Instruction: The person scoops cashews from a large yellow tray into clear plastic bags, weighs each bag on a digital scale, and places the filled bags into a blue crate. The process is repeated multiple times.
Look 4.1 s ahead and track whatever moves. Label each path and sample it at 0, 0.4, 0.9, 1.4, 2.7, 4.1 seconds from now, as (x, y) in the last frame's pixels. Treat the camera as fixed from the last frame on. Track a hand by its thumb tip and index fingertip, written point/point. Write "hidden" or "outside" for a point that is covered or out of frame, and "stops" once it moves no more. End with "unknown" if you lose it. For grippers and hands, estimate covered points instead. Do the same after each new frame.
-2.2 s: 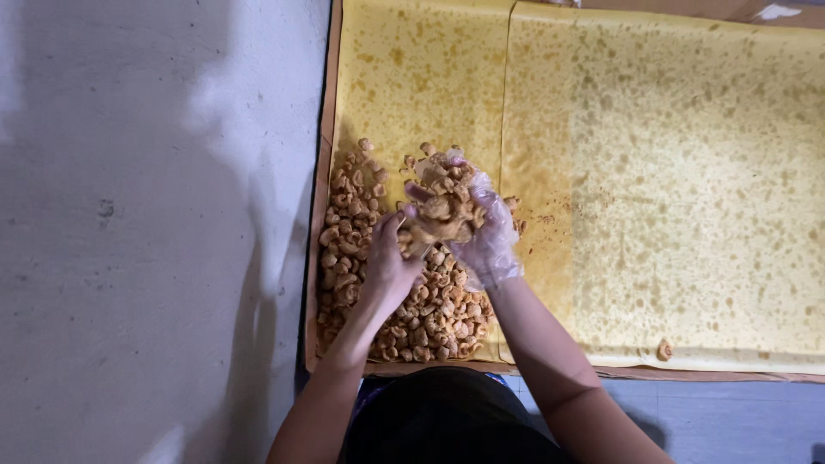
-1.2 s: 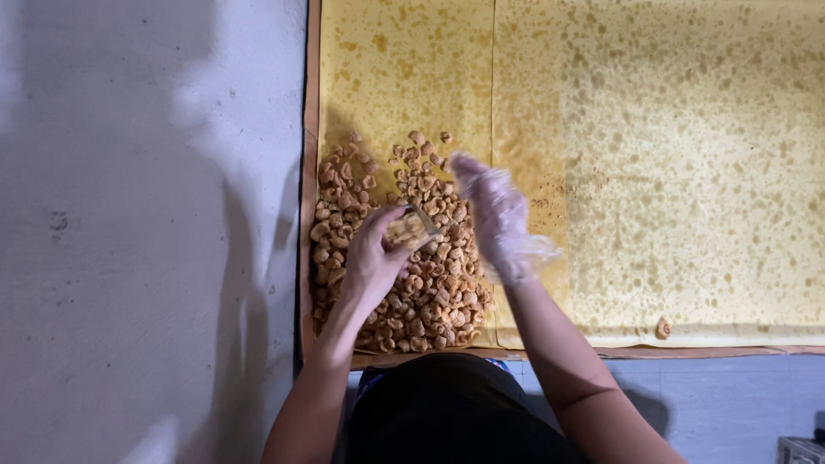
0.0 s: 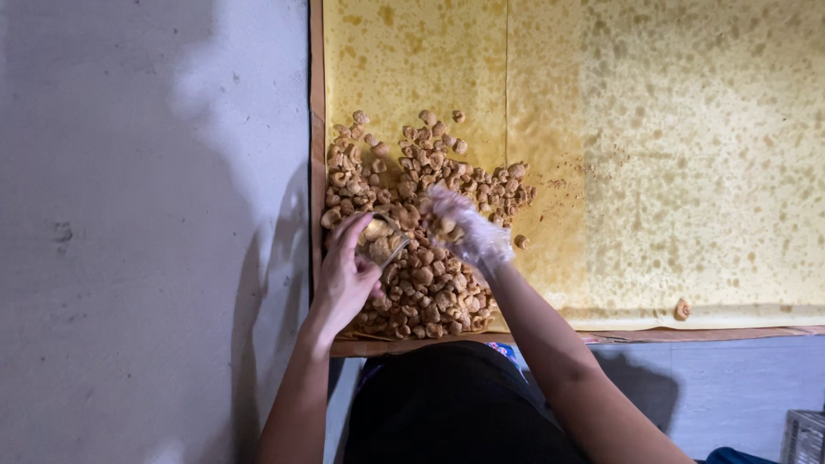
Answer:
clear plastic pouch: (382, 242) (427, 227) (445, 247) (399, 240) (481, 227) (586, 266)
left hand: (375, 270)/(369, 213) (428, 255)/(410, 198) (427, 249)/(434, 215) (382, 262)/(389, 219) (472, 240)/(480, 198) (565, 256)/(592, 246)
right hand: (440, 202)/(431, 188) (467, 195)/(462, 175) (505, 223)/(514, 198) (558, 215)/(563, 207) (533, 231)/(526, 181) (608, 323)/(605, 314)

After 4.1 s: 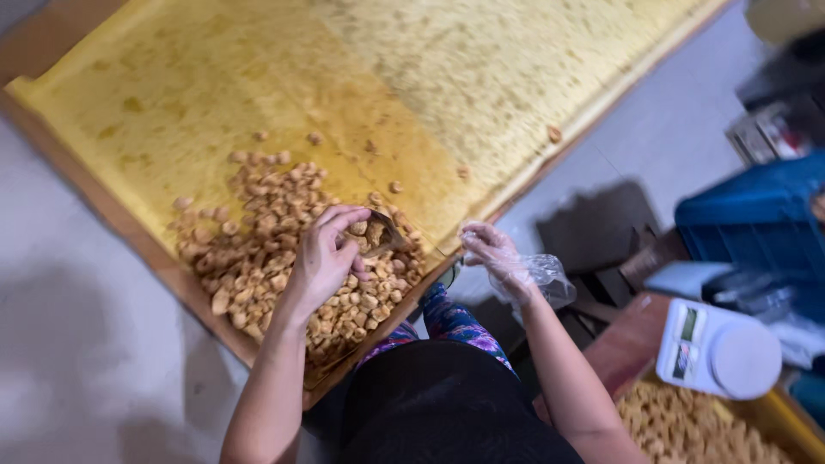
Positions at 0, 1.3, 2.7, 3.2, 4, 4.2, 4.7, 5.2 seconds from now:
clear plastic pouch: (376, 235) outside outside outside outside outside outside outside
left hand: (351, 243)/(368, 215) outside outside outside outside outside outside outside
right hand: (467, 241)/(464, 233) outside outside outside outside outside outside outside

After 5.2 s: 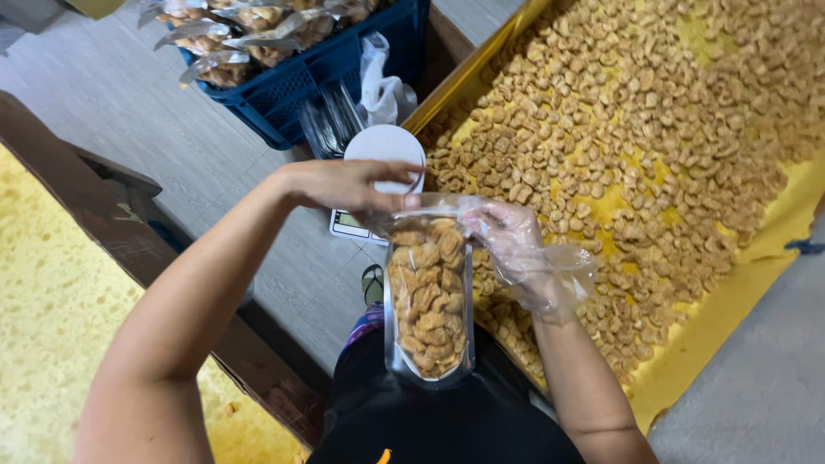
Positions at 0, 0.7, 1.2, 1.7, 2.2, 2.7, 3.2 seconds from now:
clear plastic pouch: (429, 290) outside outside outside outside hidden hidden
left hand: (398, 203)/(404, 173) outside outside (341, 158)/(332, 164) (307, 223)/(306, 218) (324, 198)/(327, 200) (262, 175)/(265, 180)
right hand: (463, 213)/(456, 208) (443, 210)/(438, 204) (429, 276)/(438, 270) (410, 260)/(414, 251) (383, 211)/(384, 214) (395, 203)/(395, 204) (406, 196)/(404, 192)

